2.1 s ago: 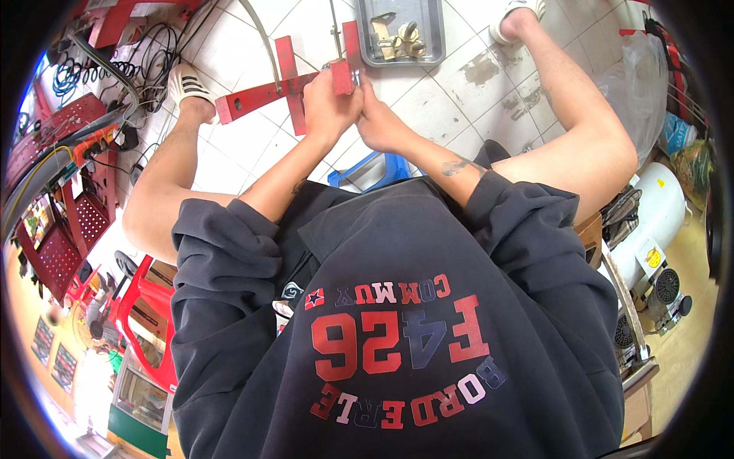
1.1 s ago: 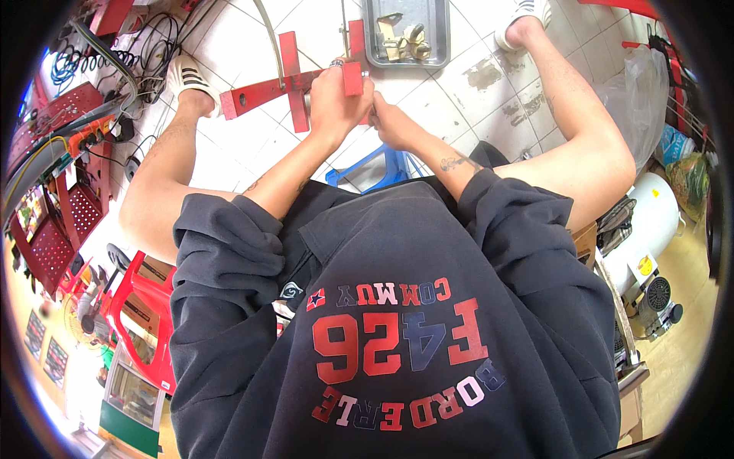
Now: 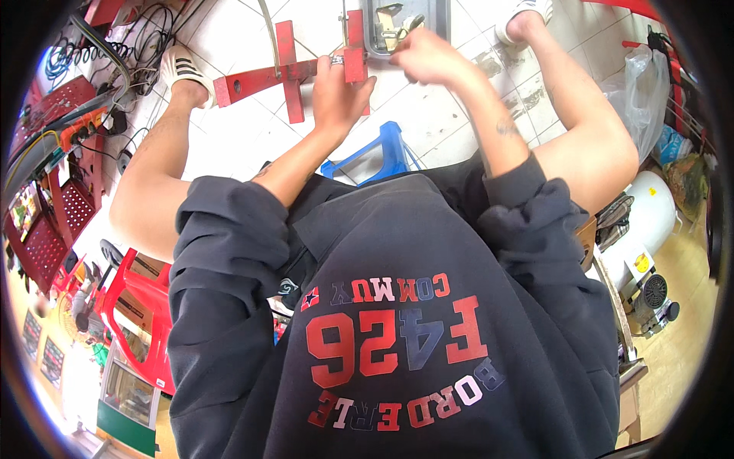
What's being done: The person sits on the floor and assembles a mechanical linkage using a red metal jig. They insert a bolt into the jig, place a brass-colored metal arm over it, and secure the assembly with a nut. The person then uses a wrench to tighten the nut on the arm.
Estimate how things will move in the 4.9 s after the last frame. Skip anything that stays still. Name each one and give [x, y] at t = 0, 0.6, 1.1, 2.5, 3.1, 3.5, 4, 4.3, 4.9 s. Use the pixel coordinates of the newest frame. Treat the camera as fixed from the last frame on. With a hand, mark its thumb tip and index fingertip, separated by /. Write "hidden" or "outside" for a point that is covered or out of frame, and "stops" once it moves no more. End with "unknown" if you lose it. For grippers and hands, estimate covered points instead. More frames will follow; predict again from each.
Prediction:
silver combination wrench: hidden hidden hidden hidden [384, 56] [403, 39] [413, 100] stops
left hand: [368, 79]/[355, 56] [372, 69]/[359, 53] [373, 59]/[359, 58] [369, 65]/[356, 55] [366, 67]/[354, 52] [362, 71]/[351, 60] [353, 63]/[344, 61] [350, 62]/[344, 62] [351, 60]/[342, 68]
right hand: [395, 57]/[398, 66] [373, 33]/[386, 45] [372, 1]/[370, 27] [367, 23]/[358, 21] [371, 70]/[366, 52] [428, 15]/[421, 4] [364, 47]/[370, 69] [364, 56]/[364, 64] [365, 54]/[367, 63]

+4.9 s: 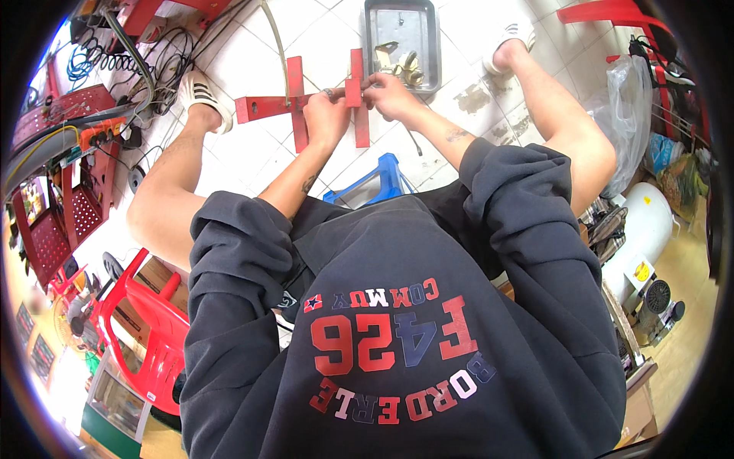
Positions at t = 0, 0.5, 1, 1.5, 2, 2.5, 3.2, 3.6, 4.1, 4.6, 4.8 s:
silver combination wrench: [408, 132] [409, 133] [411, 132] [404, 136] [401, 128] [409, 132] [414, 133] [420, 129] [408, 131] [405, 147] [408, 148]

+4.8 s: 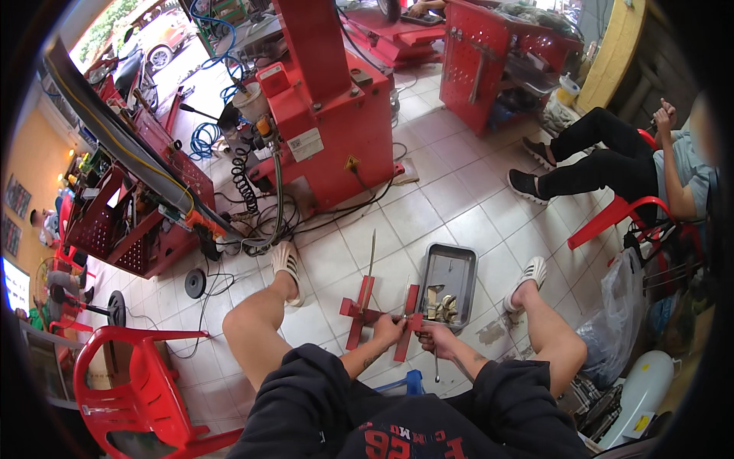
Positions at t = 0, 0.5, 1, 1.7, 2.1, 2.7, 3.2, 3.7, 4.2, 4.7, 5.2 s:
brass curved linkage arm assembly: [405, 310] [404, 310] [404, 308] [406, 299] [408, 297] [403, 310] [404, 304] [403, 304] [396, 295] [400, 262] [445, 215]
silver combination wrench: [436, 363] [450, 353] [443, 333] hidden hidden hidden hidden hidden [484, 281] hidden hidden
small steel bolt: hidden hidden hidden [396, 305] [405, 305] [458, 279] [464, 259] [472, 248] hidden hidden hidden
left hand: [404, 318]/[400, 319] [396, 313]/[400, 320] [387, 307]/[391, 313] [393, 301]/[393, 309] [404, 308]/[402, 309] [402, 326]/[402, 320] [408, 330]/[408, 323] [407, 330]/[407, 323] [386, 301]/[384, 295] [383, 280]/[381, 271] [380, 243]/[389, 231]
right hand: [418, 326]/[413, 326] [424, 325]/[417, 318] [419, 299]/[410, 302] [396, 306]/[401, 313] [403, 305]/[408, 315] [457, 275]/[459, 284] [466, 260]/[470, 262] [471, 248]/[471, 247] [458, 241]/[460, 249] [409, 261]/[411, 270] [446, 254]/[460, 255]

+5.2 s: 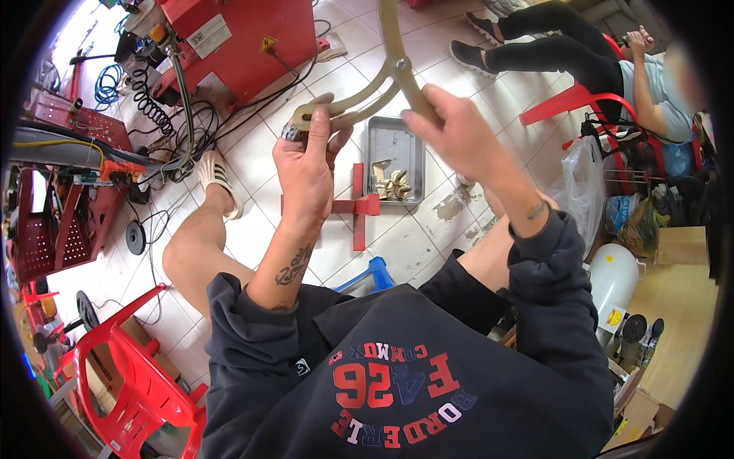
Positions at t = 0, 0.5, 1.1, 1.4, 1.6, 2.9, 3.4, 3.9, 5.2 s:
brass curved linkage arm assembly: [399, 69] [366, 96] [346, 120] [342, 135] [344, 134] [361, 157] [397, 170] [392, 168] [361, 137]
left hand: [313, 112]/[323, 97] [279, 100]/[328, 96] [309, 104]/[320, 102] [299, 107]/[313, 105] [308, 103]/[323, 104] [373, 168]/[373, 137] [369, 204]/[396, 161] [378, 177]/[383, 161] [332, 121]/[377, 169]
right hand: [405, 118]/[422, 120] [382, 147]/[403, 146] [370, 161]/[392, 169] [371, 175]/[390, 170] [383, 169]/[396, 153] [429, 147]/[432, 130] [453, 143]/[445, 121] [439, 127]/[449, 118] [595, 128]/[588, 123]

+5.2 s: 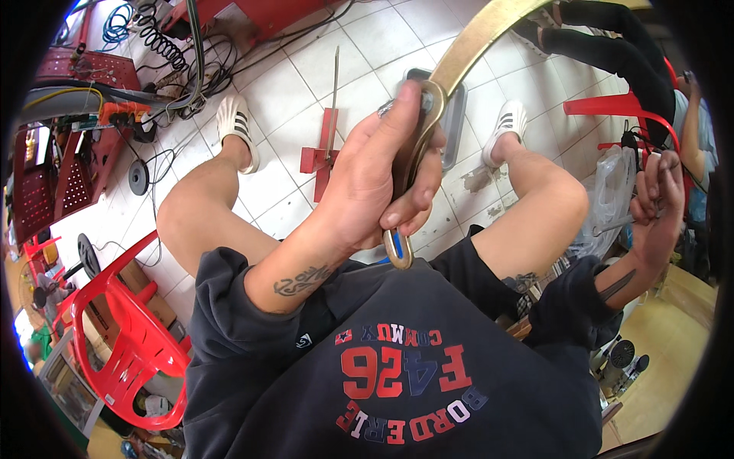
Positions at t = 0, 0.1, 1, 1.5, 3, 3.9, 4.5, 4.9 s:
brass curved linkage arm assembly: [429, 101] [427, 96] [418, 90] [423, 93] [446, 101] [445, 119] [449, 116] [457, 114]
silver combination wrench: hidden [600, 211] [464, 63] [497, 79] [510, 101] [515, 132] [539, 75] [589, 111]
left hand: [392, 72]/[441, 147] [384, 72]/[440, 143] [353, 61]/[423, 134] [374, 65]/[435, 123] [456, 146]/[428, 88] [439, 150]/[431, 103] [452, 145]/[445, 113] [468, 140]/[460, 125]
right hand: [666, 167]/[660, 156] [648, 168]/[647, 162] [462, 91]/[443, 81] [431, 107]/[426, 78] [452, 108]/[456, 86] [452, 123]/[459, 104] [507, 97]/[487, 83] [625, 83]/[598, 84]

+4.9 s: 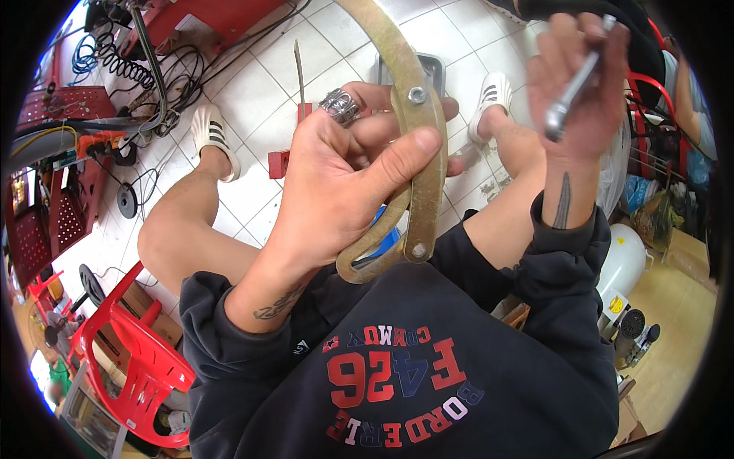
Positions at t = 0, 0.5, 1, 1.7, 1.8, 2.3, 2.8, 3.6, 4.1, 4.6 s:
brass curved linkage arm assembly: [416, 99] [410, 112] [378, 86] [396, 112] [415, 120] [396, 116] [397, 117] [371, 134] [386, 144] [418, 136]
silver combination wrench: [580, 78] [483, 73] [449, 68] [453, 95] [454, 98] [450, 91] [446, 85] [438, 127] [455, 48] [470, 47]
left hand: [431, 130]/[425, 110] [432, 139]/[405, 89] [402, 117]/[373, 73] [418, 135]/[398, 106] [426, 156]/[409, 115] [419, 140]/[399, 107] [421, 145]/[403, 109] [415, 151]/[412, 125] [438, 174]/[420, 173] [391, 124]/[344, 131]
right hand: [621, 43]/[589, 45] [522, 24]/[497, 39] [480, 37]/[458, 49] [534, 36]/[511, 42] [500, 10]/[486, 36] [527, 25]/[503, 50] outside/[494, 29] [461, 143]/[449, 146] [442, 80]/[415, 85] [435, 47]/[432, 81]

